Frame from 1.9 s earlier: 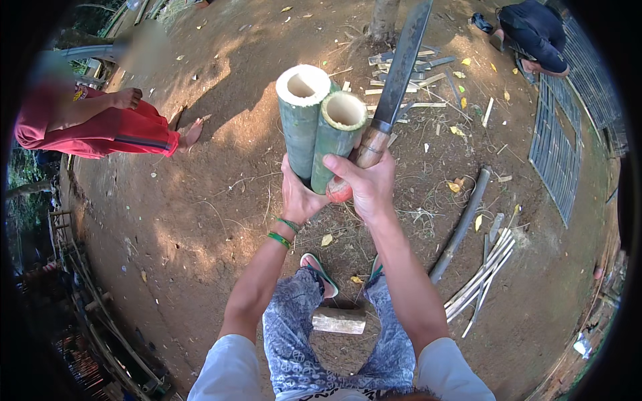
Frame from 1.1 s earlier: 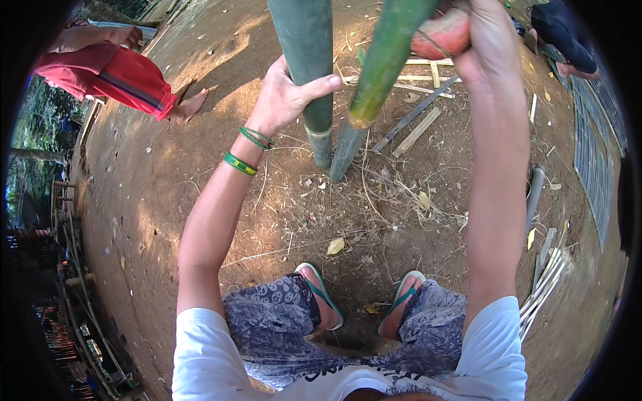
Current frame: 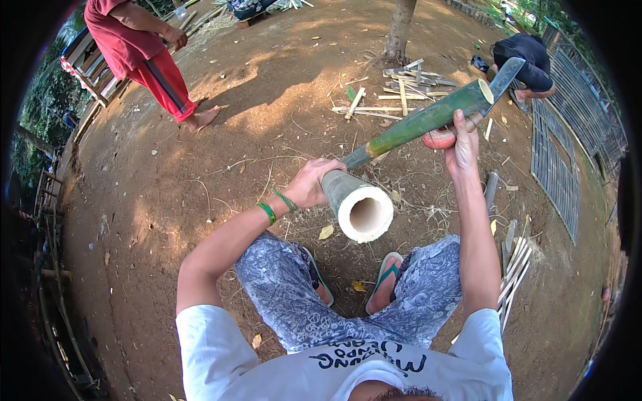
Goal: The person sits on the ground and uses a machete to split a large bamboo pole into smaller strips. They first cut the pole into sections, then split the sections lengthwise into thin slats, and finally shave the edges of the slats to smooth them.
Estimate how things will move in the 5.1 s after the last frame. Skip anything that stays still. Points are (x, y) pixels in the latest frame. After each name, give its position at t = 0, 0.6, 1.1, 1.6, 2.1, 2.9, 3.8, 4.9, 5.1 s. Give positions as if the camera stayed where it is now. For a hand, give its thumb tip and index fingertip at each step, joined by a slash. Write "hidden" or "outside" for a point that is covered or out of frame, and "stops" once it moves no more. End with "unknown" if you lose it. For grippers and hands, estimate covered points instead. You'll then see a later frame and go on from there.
machete with wooden handle: (487, 105) (495, 109) (492, 118) (493, 116) (490, 114) (492, 107) (466, 92) (478, 108) (469, 111)
thick green bamboo section: (346, 195) (269, 120) (220, 159) (219, 194) (218, 198) (268, 185) hidden (282, 195) (282, 195)
slimmer green bamboo piece: (413, 125) (412, 131) (406, 134) (412, 130) (409, 129) (405, 127) (410, 117) (371, 120) (386, 160)
left hand: (341, 198)/(346, 174) (302, 130)/(288, 124) (186, 143)/(185, 148) (159, 246)/(170, 231) (172, 252)/(180, 234) (237, 187)/(258, 195) (447, 119)/(438, 81) (380, 113)/(361, 82) (406, 171)/(396, 141)
right hand: (458, 111)/(454, 103) (466, 105)/(462, 104) (470, 107)/(466, 108) (472, 105)/(466, 107) (468, 102)/(462, 105) (470, 95)/(468, 98) (411, 121)/(417, 113) (452, 160)/(459, 156) (447, 164)/(452, 160)

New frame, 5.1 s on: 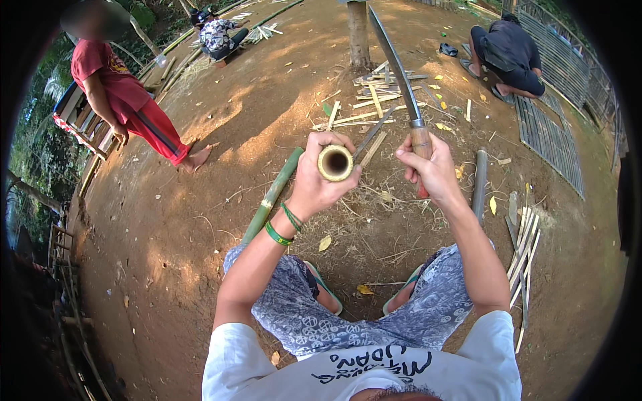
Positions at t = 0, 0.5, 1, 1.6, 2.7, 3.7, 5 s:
machete with wooden handle: (409, 98) (417, 115) (374, 187) (365, 184) (366, 182) (370, 178) (377, 184)
slimmer green bamboo piece: (335, 163) (353, 173) (357, 178) (353, 185) (357, 191) (363, 188) (355, 170)
left hand: (358, 170)/(339, 145) (377, 182)/(361, 157) (385, 183)/(368, 167) (379, 190)/(365, 172) (377, 198)/(369, 180) (386, 196)/(375, 179) (458, 104)/(483, 59)
right hand: (399, 154)/(405, 148) (403, 190)/(406, 177) (371, 270)/(375, 271) (362, 261)/(367, 262) (362, 261)/(368, 260) (368, 252)/(376, 255) (369, 229)/(381, 243)

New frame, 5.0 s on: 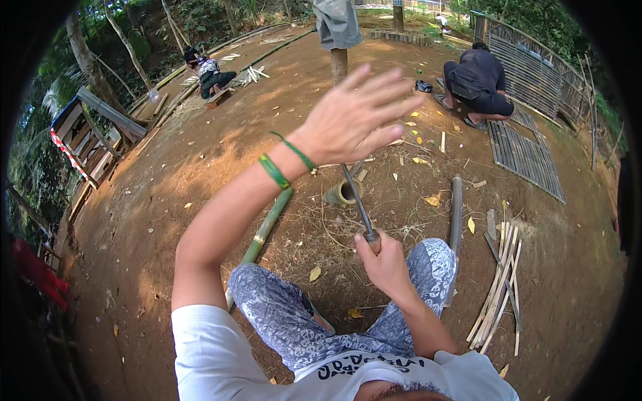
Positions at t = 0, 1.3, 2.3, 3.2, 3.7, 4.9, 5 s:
machete with wooden handle: (359, 204) (336, 199) (354, 194) (313, 167) (326, 179) (331, 171) (329, 169)
slimmer green bamboo piece: (341, 193) (327, 175) (337, 169) (317, 166) (342, 169) (343, 160) (343, 158)
dry grey bamboo stick: (456, 221) (456, 221) (456, 221) (461, 224) (458, 208) (472, 101) (474, 100)
left hand: (406, 134)/(423, 101) (319, 172)/(311, 164) (334, 129)/(329, 121) (295, 201)/(270, 205) (311, 205)/(289, 206) (310, 192)/(301, 192) (311, 191)/(302, 191)
right hand: (354, 239)/(365, 251) (335, 230)/(347, 231) (351, 218)/(363, 224) (447, 265)/(468, 263) (445, 244)/(447, 245) (445, 98)/(451, 100) (446, 103)/(452, 104)

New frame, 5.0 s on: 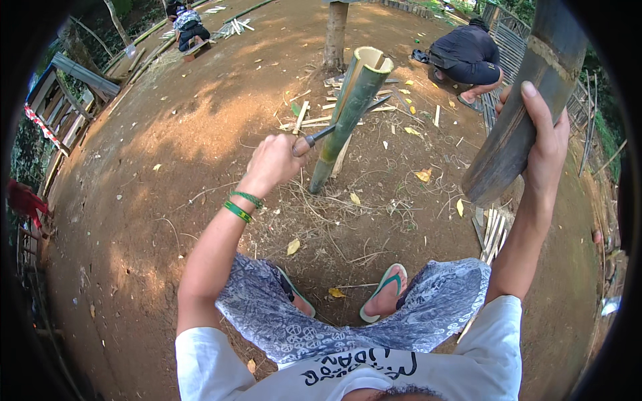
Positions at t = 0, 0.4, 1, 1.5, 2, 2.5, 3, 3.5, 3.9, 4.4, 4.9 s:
machete with wooden handle: (327, 131) (325, 124) (322, 130) (308, 140) (309, 150) (310, 151) (324, 143) (331, 165) (349, 211) (355, 215) (356, 212)
slimmer green bamboo piece: (344, 118) (339, 108) (339, 106) (318, 110) (285, 97) (281, 97) (279, 105) (227, 209) (276, 225) (266, 237) (264, 239)
split green bamboo half: hidden hidden hidden hidden (327, 121) (327, 118) (407, 155) (399, 208) stops
dry grey bamboo stick: (532, 90) (411, 131) (412, 111) (385, 144) (425, 129) (429, 174) stops
left hand: (302, 157)/(291, 157) (299, 150)/(294, 144) (302, 149)/(293, 147) (296, 156)/(289, 157) (309, 157)/(299, 157) (312, 159)/(301, 157) (314, 167)/(303, 164) (318, 181)/(310, 178) (249, 222)/(253, 228) (256, 271)/(252, 275) (254, 273)/(248, 275)
right hand: (523, 88)/(515, 87) (417, 178)/(424, 158) (413, 147)/(420, 131) (383, 179)/(387, 171) (408, 152)/(412, 149) (332, 166)/(355, 160) (393, 145)/(398, 153) (320, 166)/(310, 178) (350, 206)/(343, 217) (354, 222)/(352, 234) (353, 224)/(352, 234)

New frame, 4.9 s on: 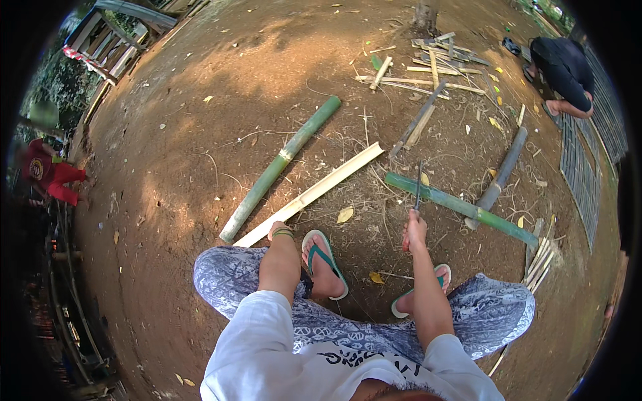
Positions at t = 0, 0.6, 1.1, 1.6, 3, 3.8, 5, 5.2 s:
machete with wooden handle: (417, 195) (417, 180) (465, 24) (513, 13) (579, 114) (501, 67) (534, 74) (539, 89)
slimmer green bamboo piece: (309, 195) (271, 160) (328, 90) (414, 106) (479, 159) (433, 209) (407, 89) (398, 67)
left hand: (289, 230)/(282, 230) (259, 163)/(254, 168) (340, 111)/(330, 98) (398, 135)/(393, 117) (424, 179)/(426, 114) (418, 252)/(459, 182) (445, 101)/(427, 76) (446, 67)/(419, 47)
right hand: (411, 207)/(406, 218) (411, 192)/(407, 206) (427, 103)/(437, 104) (458, 106)/(476, 93) (526, 167)/(532, 160) (459, 219)/(479, 174) (519, 200)/(514, 180) (514, 233)/(514, 198)

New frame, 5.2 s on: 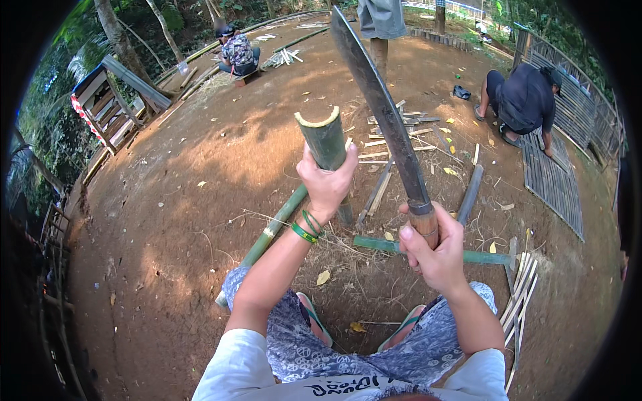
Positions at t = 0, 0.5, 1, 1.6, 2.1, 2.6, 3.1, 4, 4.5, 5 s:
machete with wooden handle: (396, 140) (398, 171) (364, 163) (346, 183) (349, 187) (348, 190) (352, 181) (356, 186) (349, 192) (347, 196)
slimmer green bamboo piece: (328, 155) (348, 190) (318, 160) (344, 208) (348, 213) (347, 214) (352, 204) stops
left hand: (353, 148)/(336, 141) (369, 198)/(351, 193) (337, 160)/(325, 150) (363, 203)/(342, 208) (366, 207)/(343, 212) (366, 208)/(344, 212) (362, 225)/(342, 196) (349, 221)/(341, 206) (353, 224)/(344, 209) (353, 224)/(342, 211)
right hand: (401, 231)/(403, 213) (387, 265)/(393, 250) (377, 270)/(380, 251) (368, 279)/(369, 264) (371, 283)/(372, 266) (369, 283)/(372, 268) (374, 275)/(379, 261) (377, 283)/(380, 270) stops

